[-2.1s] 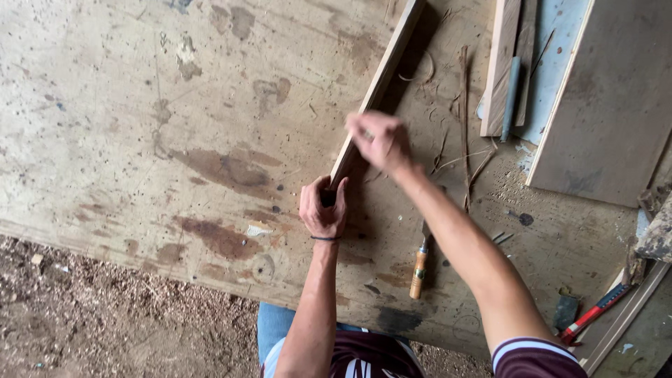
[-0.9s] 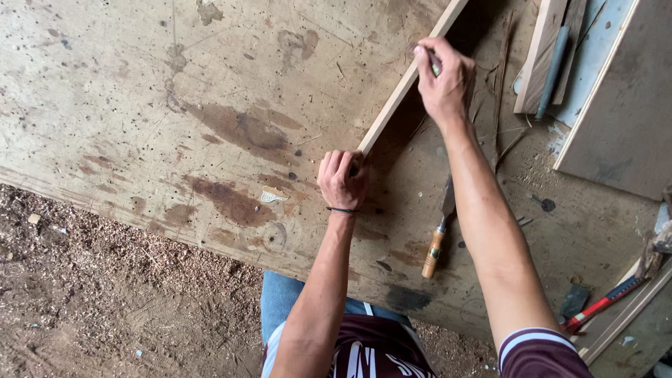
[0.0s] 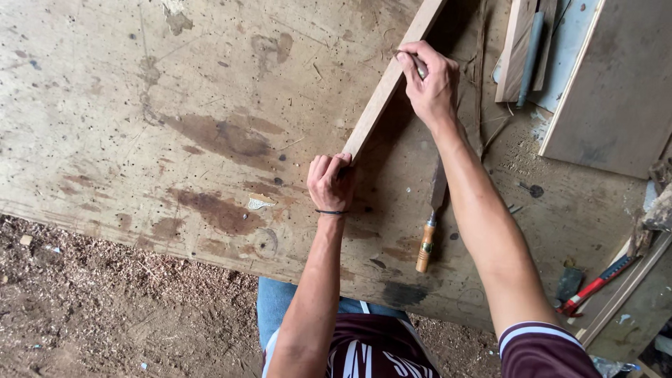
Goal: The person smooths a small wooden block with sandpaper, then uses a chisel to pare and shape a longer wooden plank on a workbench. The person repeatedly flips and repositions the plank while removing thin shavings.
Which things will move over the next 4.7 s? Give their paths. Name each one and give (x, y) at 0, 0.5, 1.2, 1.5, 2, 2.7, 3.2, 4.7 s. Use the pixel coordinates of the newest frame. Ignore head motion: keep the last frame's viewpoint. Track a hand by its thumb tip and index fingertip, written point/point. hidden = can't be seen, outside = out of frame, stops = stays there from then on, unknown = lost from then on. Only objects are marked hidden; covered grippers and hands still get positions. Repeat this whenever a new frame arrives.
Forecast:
long narrow wooden plank: (397, 66) (398, 66) (392, 63) (390, 64) (388, 72) (392, 68) (389, 68) (386, 54)
small folded piece of sandpaper: (414, 62) (358, 157) (391, 70) (398, 70) (421, 38) outside outside (412, 36)
left hand: (349, 162)/(346, 158) (346, 157)/(341, 159) (354, 151)/(334, 141) (370, 109)/(370, 94) (374, 110)/(371, 96) (373, 111)/(367, 101) (375, 104)/(364, 98) (362, 103)/(363, 82)
right hand: (404, 52)/(401, 53) (352, 150)/(352, 144) (381, 59)/(381, 61) (389, 56)/(389, 61) (412, 26)/(412, 29) outside outside (403, 17)/(404, 27)

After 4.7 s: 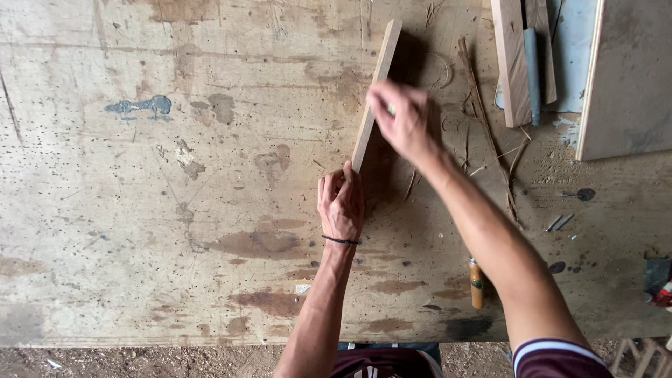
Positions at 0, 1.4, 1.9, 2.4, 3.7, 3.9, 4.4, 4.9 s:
long narrow wooden plank: (364, 128) (369, 131) (368, 128) (371, 126) (369, 143) (372, 141) (370, 140) (361, 162)
small folded piece of sandpaper: (384, 104) (390, 79) (365, 157) (365, 152) (371, 158) (350, 221) (356, 193) (347, 216)
left hand: (354, 178)/(349, 161) (358, 177)/(353, 162) (363, 182)/(352, 159) (356, 180)/(350, 158) (351, 224)/(338, 219) (350, 220)/(341, 221) (353, 221)/(339, 216) (338, 245)/(328, 242)
right hand: (370, 92)/(374, 97) (380, 73)/(378, 82) (354, 151)/(355, 150) (354, 147)/(355, 153) (357, 148)/(359, 146) (340, 211)/(342, 211) (348, 184)/(348, 187) (342, 215)/(341, 212)

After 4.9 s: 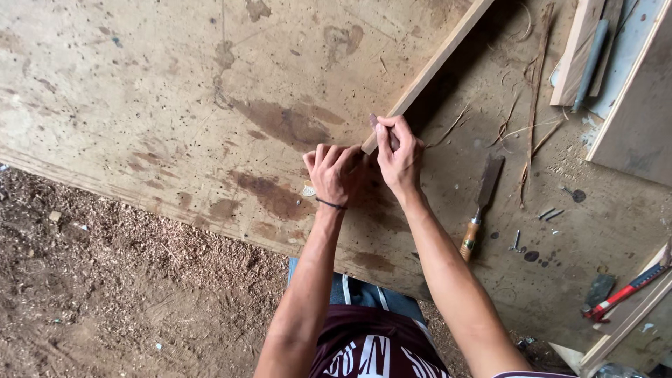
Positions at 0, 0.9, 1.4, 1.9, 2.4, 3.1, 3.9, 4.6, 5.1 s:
long narrow wooden plank: (427, 71) (428, 75) (424, 72) (409, 76) (416, 66) stops
small folded piece of sandpaper: (383, 129) (443, 66) (426, 65) (407, 74) (378, 115) (371, 130) (405, 101) (383, 101) (382, 103)
left hand: (364, 155)/(358, 147) (372, 157)/(360, 138) (366, 152)/(354, 133) (369, 147)/(354, 127) stops
right hand: (379, 126)/(378, 124) (440, 63)/(441, 61) (426, 59)/(424, 58) (407, 70)/(405, 69) (377, 106)/(372, 110) (371, 128)/(375, 120) (399, 114)/(407, 81) (379, 102)/(380, 96) (376, 97)/(376, 92)

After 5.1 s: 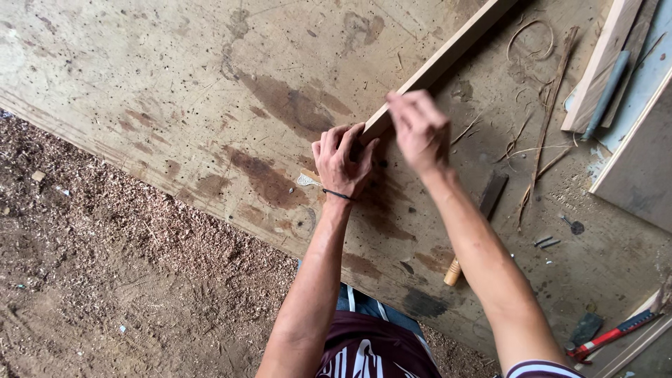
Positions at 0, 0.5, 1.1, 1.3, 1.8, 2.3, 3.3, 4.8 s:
long narrow wooden plank: (430, 67) (430, 67) (433, 64) (432, 61) (446, 62) (445, 55) (435, 58) (438, 52)
small folded piece of sandpaper: (395, 103) (373, 124) (405, 87) (389, 104) (441, 67) (424, 76) (422, 78) (455, 31)
left hand: (375, 141)/(359, 121) (371, 143)/(352, 117) (373, 141)/(360, 118) (372, 140)/(361, 118) (382, 146)/(370, 117) (404, 125)/(385, 102) (396, 123)/(387, 104) (434, 78)/(417, 65)
right hand: (389, 96)/(390, 91) (368, 125)/(367, 118) (397, 92)/(396, 95) (391, 102)/(389, 100) (435, 70)/(435, 63) (429, 89)/(423, 84) (423, 85)/(423, 73) (459, 22)/(455, 22)

